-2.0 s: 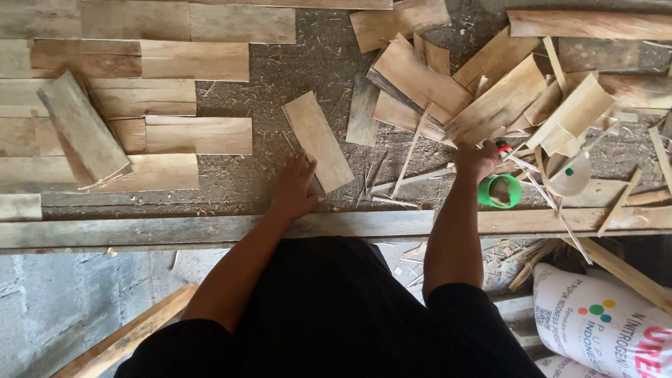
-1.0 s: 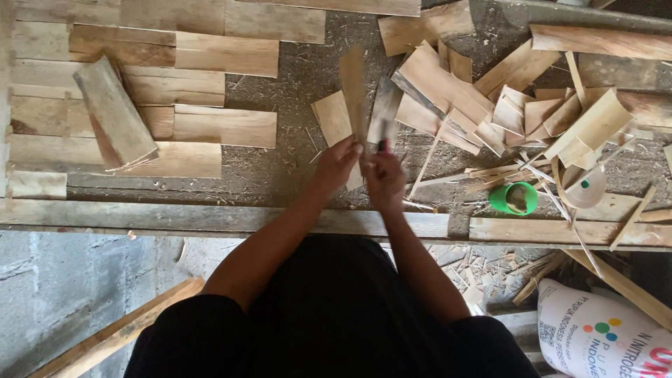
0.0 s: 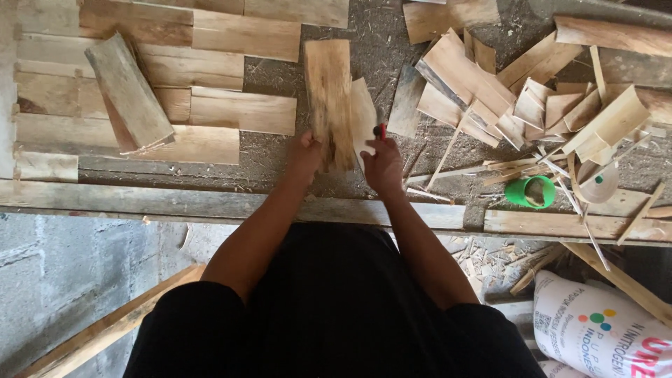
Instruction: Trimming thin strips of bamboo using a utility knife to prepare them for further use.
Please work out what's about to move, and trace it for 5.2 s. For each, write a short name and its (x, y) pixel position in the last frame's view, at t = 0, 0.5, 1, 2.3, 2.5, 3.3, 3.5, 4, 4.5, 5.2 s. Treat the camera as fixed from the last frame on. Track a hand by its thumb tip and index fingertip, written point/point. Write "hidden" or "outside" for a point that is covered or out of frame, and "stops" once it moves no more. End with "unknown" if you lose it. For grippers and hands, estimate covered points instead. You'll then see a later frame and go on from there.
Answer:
pale rectangular veneer strip: (363, 121) (370, 120) (394, 128) (404, 142) stops
red utility knife: (381, 132) (402, 132) (422, 139) (359, 109) (356, 104) (355, 80) (355, 77) (355, 75) (354, 84) (354, 103)
left hand: (320, 135)/(325, 132) (321, 138)/(325, 130) (321, 138)/(325, 129) (340, 147)/(348, 111) (340, 146)/(348, 110) (343, 142)/(348, 103) stops
right hand: (362, 153)/(366, 142) (364, 160)/(399, 132) (407, 151)/(405, 156) (365, 125)/(364, 99) (359, 126)/(363, 96) (352, 104)/(360, 69) (350, 107)/(362, 68) (349, 103)/(356, 71) (361, 108)/(357, 81) (362, 127)/(357, 98)

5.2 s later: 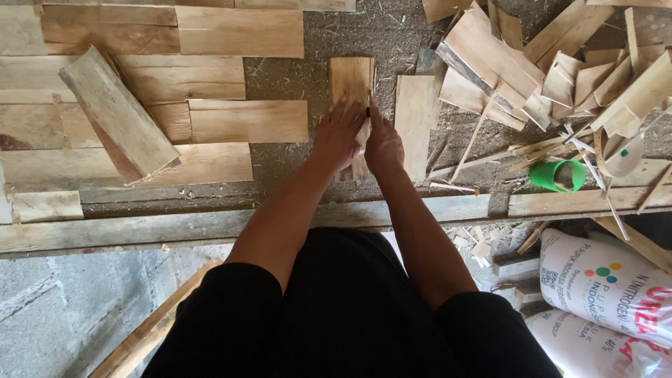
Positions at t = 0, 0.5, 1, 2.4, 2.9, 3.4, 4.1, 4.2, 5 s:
brown veneer strip with dark streaks: (351, 110) (349, 108) (349, 110) (354, 122) (353, 129) (350, 129) (358, 117) (365, 109) (356, 114)
pale rectangular veneer strip: (414, 127) (414, 127) (414, 127) (414, 127) (414, 127) (414, 127) (414, 127) (414, 127) (396, 139)
red utility knife: (370, 111) (369, 118) (368, 138) (376, 105) (557, 121) (402, 166) (415, 171) (434, 168) (438, 152)
thin veneer sliver: hidden hidden (369, 89) (406, 100) (471, 115) (533, 130) stops
left hand: (360, 148)/(366, 108) (361, 151)/(363, 108) (361, 148)/(365, 109) (338, 184)/(328, 167) (347, 187)/(334, 171) (340, 185)/(332, 175) (335, 174)/(331, 166) (323, 162)/(318, 153) (355, 48)/(357, 40)
right hand: (380, 137)/(373, 105) (380, 141)/(373, 112) (379, 161)/(371, 134) (399, 129)/(376, 117) (525, 130)/(530, 118) (385, 187)/(386, 173) (384, 187)/(397, 170) (395, 188)/(426, 166) (421, 162)/(418, 163)

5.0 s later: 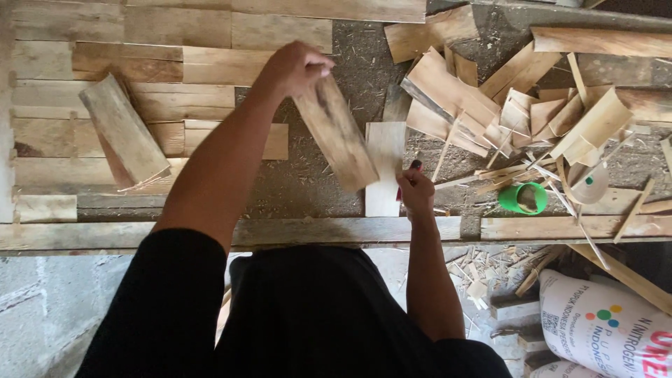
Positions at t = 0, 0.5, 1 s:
pale rectangular veneer strip: (385, 169) (392, 166) (351, 150)
red utility knife: (414, 168) (428, 160) (385, 140)
left hand: (327, 70)/(330, 66) (349, 72)/(352, 51) (312, 166)/(314, 167)
right hand: (398, 177)/(397, 179) (406, 173)/(411, 170) (361, 157)/(369, 149)

